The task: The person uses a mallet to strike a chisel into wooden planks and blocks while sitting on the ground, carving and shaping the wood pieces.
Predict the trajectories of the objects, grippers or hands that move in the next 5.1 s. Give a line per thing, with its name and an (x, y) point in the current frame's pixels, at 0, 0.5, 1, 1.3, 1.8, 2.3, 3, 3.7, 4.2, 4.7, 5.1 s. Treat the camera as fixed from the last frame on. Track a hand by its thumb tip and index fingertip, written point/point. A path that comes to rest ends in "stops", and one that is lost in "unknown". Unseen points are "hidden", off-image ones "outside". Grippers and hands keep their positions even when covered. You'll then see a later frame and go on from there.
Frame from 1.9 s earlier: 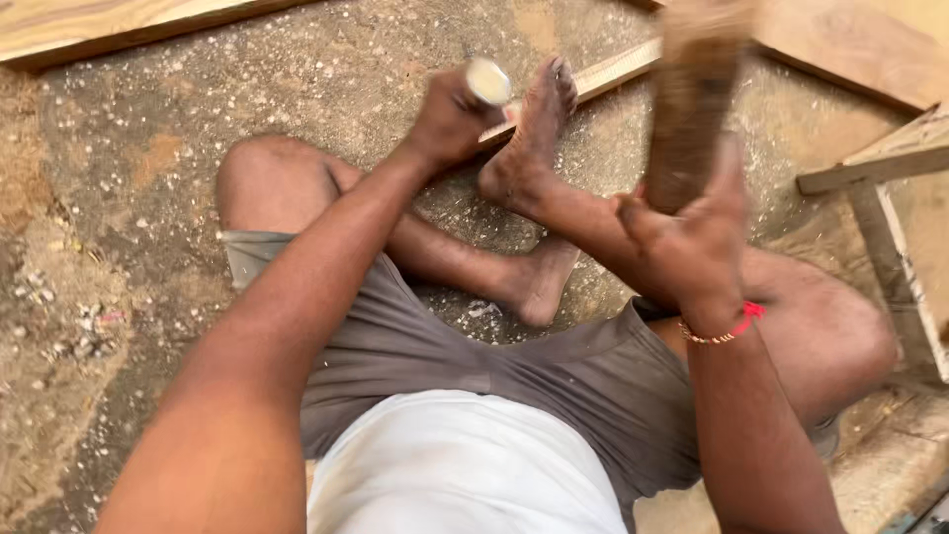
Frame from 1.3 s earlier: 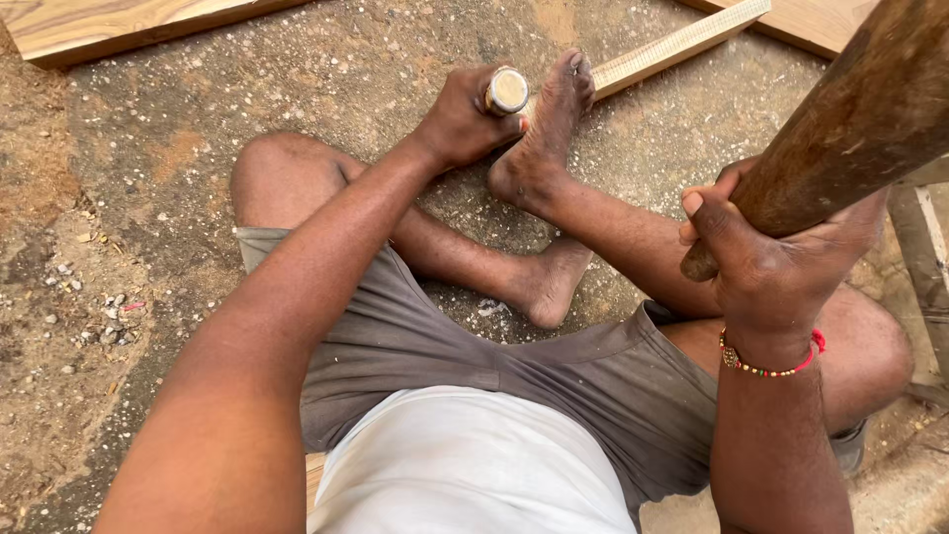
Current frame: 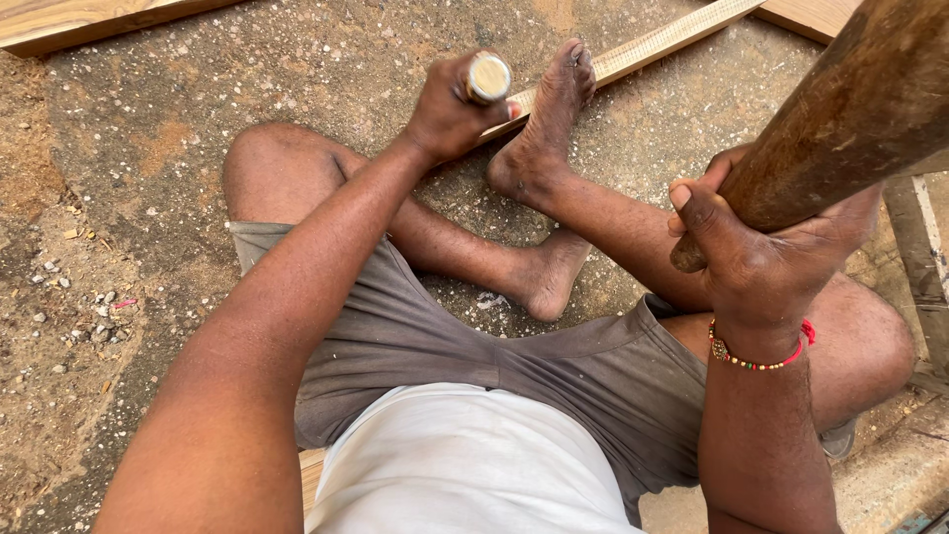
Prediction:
wood-handled chisel: (483, 80) (484, 91) (501, 71) (492, 76) (485, 72) (481, 78) (448, 66) (720, 55) (713, 54) (728, 76) (606, 41)
wooden mallet: (838, 126) (859, 167) (703, 109) (668, 109) (870, 192) (693, 104) (895, 208) (655, 208) stops
short pale plank with a knot: (615, 64) (615, 64) (615, 64) (615, 64) (615, 64) (615, 64) (615, 64) (615, 64) (588, 76) (579, 61) (574, 51)
left hand: (522, 108)/(509, 91) (518, 119)/(503, 95) (530, 103)/(520, 79) (524, 100)/(511, 78) (526, 103)/(514, 82) (519, 100)/(500, 82) (479, 91)/(463, 68) (748, 101)/(731, 53) (530, 132)/(513, 55) (399, 91)/(394, 78) (384, 96)/(382, 89)
right hand: (700, 184)/(810, 124) (698, 164)/(779, 72) (646, 218)/(696, 180) (624, 227)/(666, 188) (742, 197)/(844, 142) (656, 205)/(717, 167) (834, 280)/(852, 267) (848, 138)/(893, 86) (695, 75)/(673, 80) (689, 91)/(679, 83) (556, 41)/(561, 45)

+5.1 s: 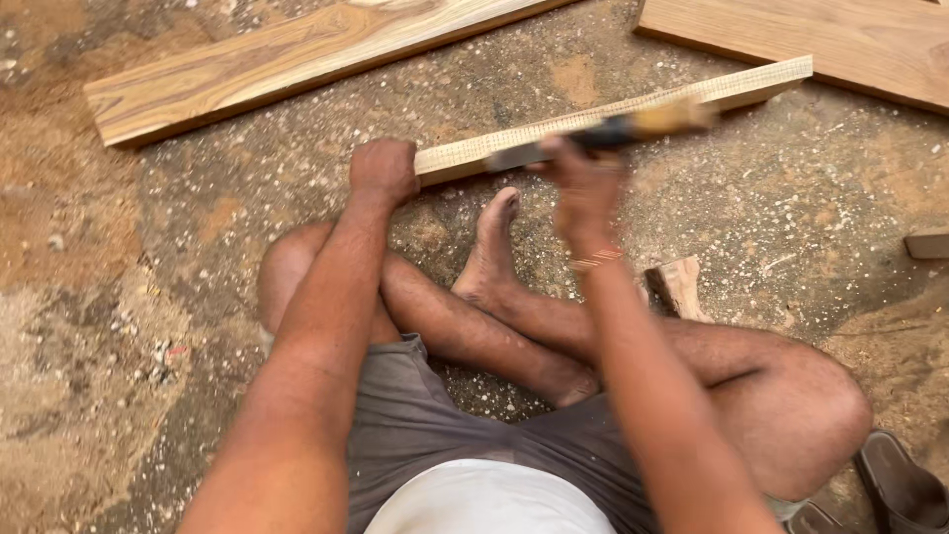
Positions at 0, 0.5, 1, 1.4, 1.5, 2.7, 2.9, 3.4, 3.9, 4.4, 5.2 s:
wood-handled chisel: (605, 135) (709, 78) (469, 203) (578, 140) (490, 180) (586, 146) (729, 142) (723, 154) (691, 163) (675, 169) (670, 166)
short pale plank with a knot: (601, 122) (597, 131) (600, 131) (609, 130) (606, 134) (608, 125) (601, 126) (493, 144) (405, 160) stops
long brown grained plank: (334, 47) (334, 47) (334, 47) (334, 47) (334, 47) (334, 47) (334, 47) (334, 47) (354, 2) (340, 15) (361, 73)
left hand: (408, 173)/(407, 166) (415, 191)/(407, 174) (415, 196)/(397, 182) (410, 202)/(401, 180) (414, 201)/(401, 178) (409, 194)/(412, 174) (413, 187)/(417, 166) (309, 211)/(302, 181) (309, 110)/(264, 57) (331, 95)/(295, 28) (361, 107)/(320, 81)
right hand: (554, 136)/(560, 138) (667, 84)/(677, 81) (485, 181)/(491, 164) (601, 117)/(607, 112) (546, 151)/(544, 141) (562, 142)/(569, 141) (689, 143)/(699, 143) (683, 152)/(689, 153) (654, 166)/(664, 164) (640, 174)/(646, 174) (632, 176)/(638, 177)

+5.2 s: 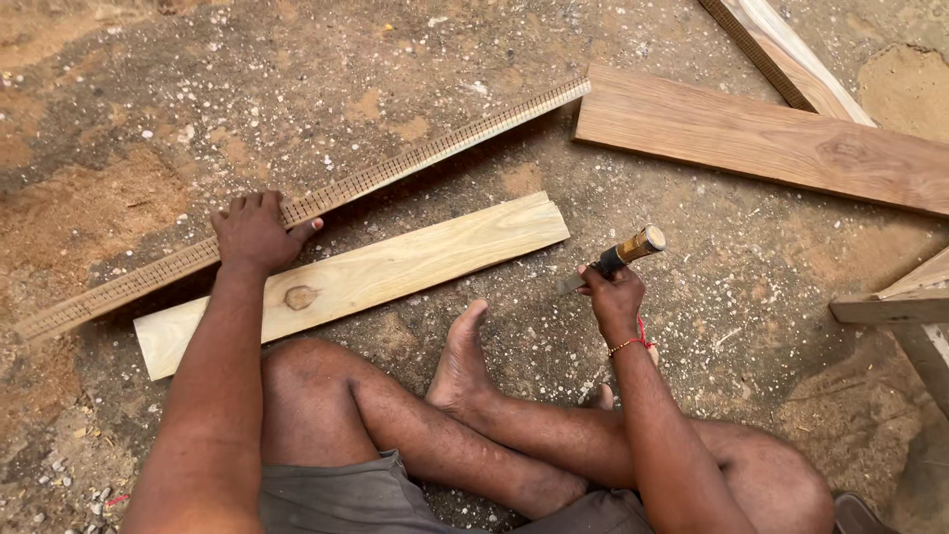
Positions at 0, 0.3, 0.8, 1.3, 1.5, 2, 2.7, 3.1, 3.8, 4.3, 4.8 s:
wood-handled chisel: (617, 258) (617, 258) (620, 257) (621, 258) (620, 258) (622, 256) (619, 260) (611, 258) (626, 254) (596, 271) (581, 297)
short pale plank with a knot: (363, 279) (363, 279) (363, 279) (370, 278) (371, 298) (365, 264) (306, 168) (297, 142) stops
long brown grained plank: (319, 205) (323, 207) (339, 211) (336, 216) (336, 216) (336, 216) (336, 216) (348, 213) (306, 248) (274, 235) (286, 235)
wide reddish-brown plank: (786, 144) (786, 144) (786, 144) (786, 144) (786, 144) (786, 144) (786, 144) (786, 144) (786, 144) (786, 144) (759, 145)
left hand: (320, 224)/(277, 201) (327, 226)/(287, 195) (376, 269)/(356, 221) (387, 292)/(385, 225) (387, 316)/(396, 243) (385, 295)/(384, 210) (307, 168)/(306, 148) (391, 206)/(350, 157) (335, 269)/(330, 199) (308, 250)/(291, 217) (330, 248)/(312, 223)
right hand: (584, 268)/(590, 268) (586, 267)/(590, 268) (589, 269)/(594, 266) (588, 263)/(592, 264) (589, 265)/(594, 263) (594, 263)/(596, 263) (591, 271)/(593, 272) (583, 267)/(588, 270) (602, 271)/(603, 272) (598, 284)/(606, 286) (627, 173)/(658, 108)

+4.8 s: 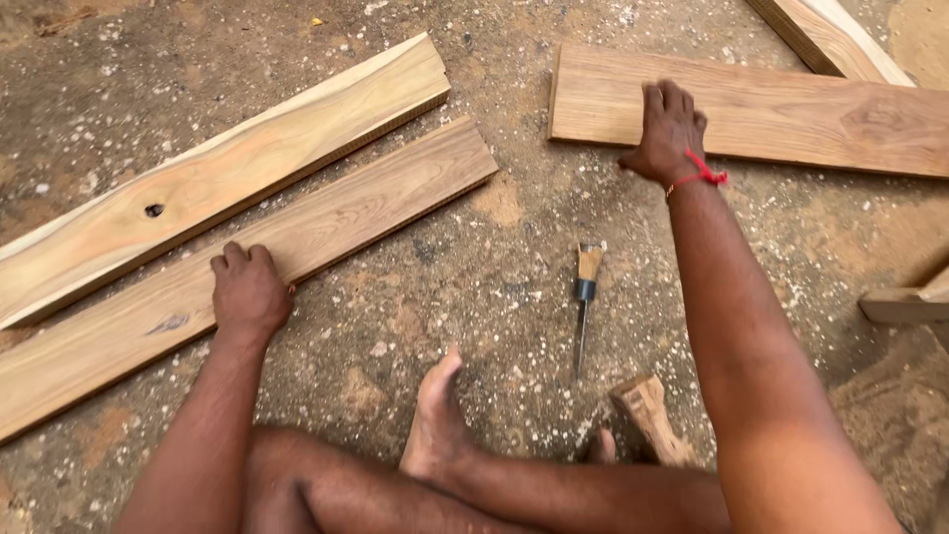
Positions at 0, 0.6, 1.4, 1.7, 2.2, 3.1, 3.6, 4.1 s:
wood-handled chisel: (584, 297) (584, 297) (584, 297) (584, 297) (584, 297) (558, 299) (666, 309) (690, 297)
long brown grained plank: (230, 279) (259, 252) (230, 252) stops
wide reddish-brown plank: (771, 114) (835, 128) (799, 192) (681, 244) (656, 235) (533, 258) (498, 286) (489, 287)
left hand: (280, 289)/(256, 263) (291, 294)/(252, 274) (373, 304)/(341, 243) (386, 338)/(380, 282) (347, 314)/(356, 281) (219, 388)/(212, 331) (183, 467)/(164, 420) (180, 478)/(159, 421)
right hand: (616, 166)/(648, 86) (606, 148)/(622, 56) (561, 235)/(547, 211) (418, 311)/(399, 287) (553, 342)/(566, 314) (567, 340)/(577, 323) (626, 344)/(645, 333) (638, 336)/(653, 328)

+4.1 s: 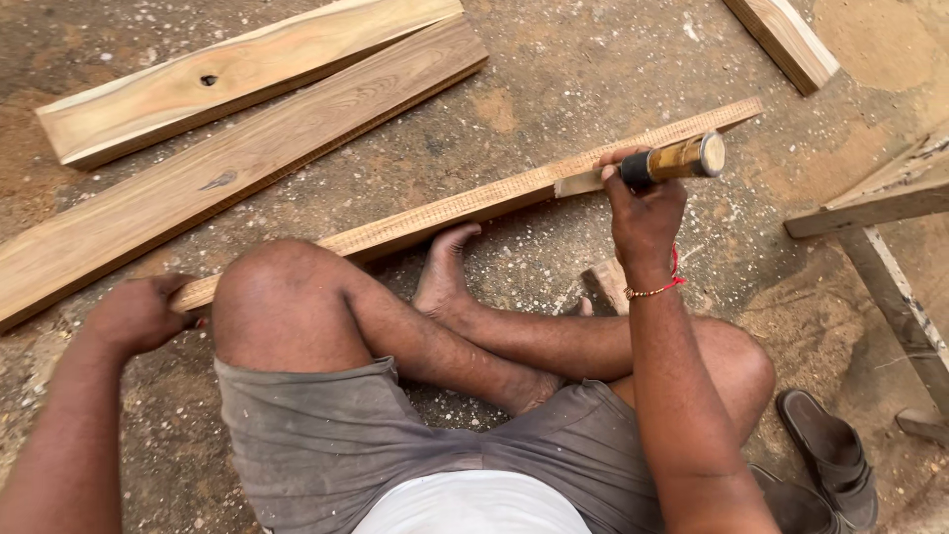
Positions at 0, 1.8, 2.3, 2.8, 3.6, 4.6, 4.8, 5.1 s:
wood-handled chisel: (645, 168) (596, 118) (564, 101) (602, 121) (594, 113) (587, 103) (632, 101) (620, 97)
wooden mallet: (607, 288) hidden (816, 163) (909, 120) (918, 137) (789, 219) (784, 215) (775, 216)
left hand: (208, 323)/(190, 277) (639, 145)/(622, 123) (623, 114)/(603, 100) (641, 142)/(619, 125) (647, 130)/(633, 114) (668, 128)/(643, 126) (707, 117)/(681, 111) (701, 107)/(675, 107)

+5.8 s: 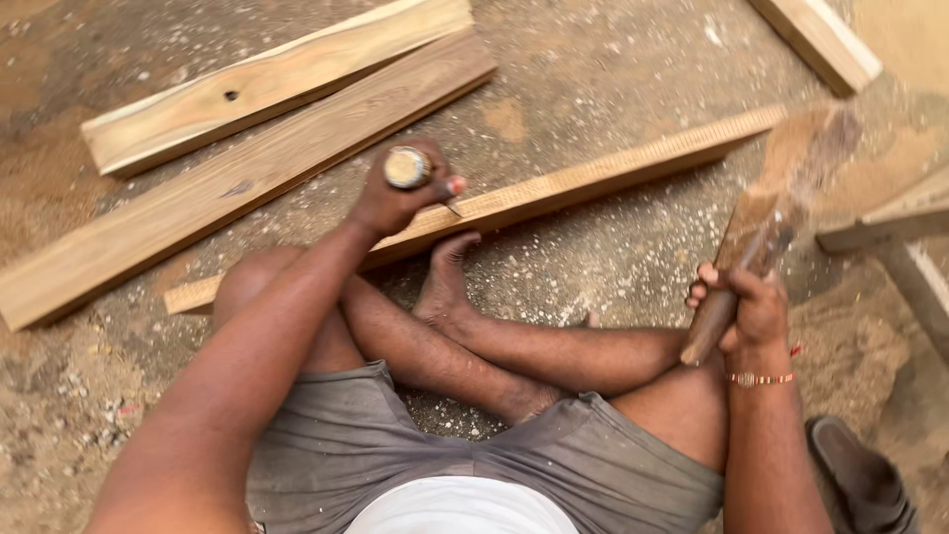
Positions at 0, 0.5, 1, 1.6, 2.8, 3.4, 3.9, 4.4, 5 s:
wood-handled chisel: (412, 172) (388, 175) (460, 156) (465, 155) (457, 177) (462, 167) (466, 152) (478, 159) (476, 151)
wooden mallet: (771, 223) (738, 229) (703, 242) (664, 231) (480, 155) (764, 216) (629, 148) (492, 139) (792, 183)
left hand: (462, 187)/(436, 186) (437, 198)/(412, 194) (495, 181)/(478, 171) (503, 183)/(489, 171) (484, 192)/(466, 138) (494, 176)/(476, 173) (492, 167)/(480, 154) (505, 190)/(496, 169) (508, 176)/(494, 166)
right hand: (720, 271)/(714, 262) (702, 277)/(693, 274) (663, 303)/(666, 283) (620, 304)/(626, 281) (588, 239)/(584, 167) (703, 196)/(828, 114) (618, 268)/(644, 212) (606, 218)/(628, 146) (698, 242)/(781, 177)

